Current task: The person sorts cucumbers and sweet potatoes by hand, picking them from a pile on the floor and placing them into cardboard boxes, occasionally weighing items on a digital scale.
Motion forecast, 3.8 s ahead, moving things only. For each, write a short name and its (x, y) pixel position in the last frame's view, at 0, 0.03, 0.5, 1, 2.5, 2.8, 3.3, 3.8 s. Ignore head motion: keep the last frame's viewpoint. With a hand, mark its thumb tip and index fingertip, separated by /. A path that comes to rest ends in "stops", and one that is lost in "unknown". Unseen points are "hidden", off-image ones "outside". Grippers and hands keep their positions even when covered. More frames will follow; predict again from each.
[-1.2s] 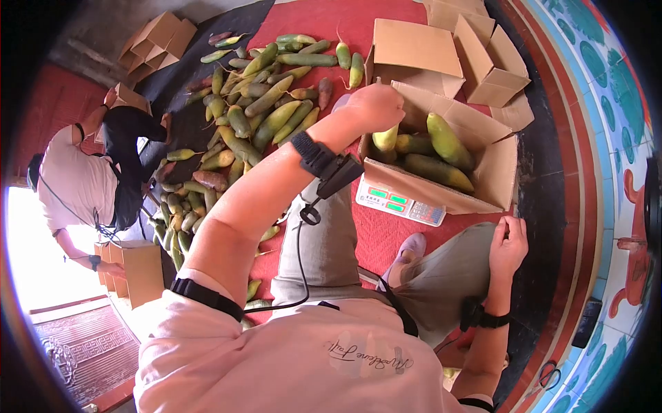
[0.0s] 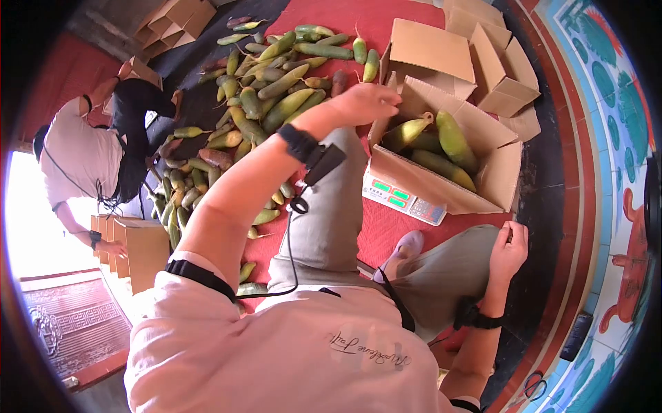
green cucumber with a yellowish end: hidden hidden hidden hidden hidden (258, 165) (394, 77) (482, 159)
left hand: (392, 115)/(395, 102) (384, 114)/(386, 101) (247, 205)/(250, 205) (257, 213)/(258, 214) (257, 156)/(257, 158) (245, 152)/(245, 157) (333, 26)/(341, 37) (487, 121)/(490, 132)
right hand: (508, 225)/(509, 223) (508, 225)/(509, 223) (504, 223)/(506, 221) (503, 220)/(505, 219) (500, 211)/(500, 210) (503, 216)/(505, 216) (509, 225)/(511, 226) (514, 234)/(516, 234)

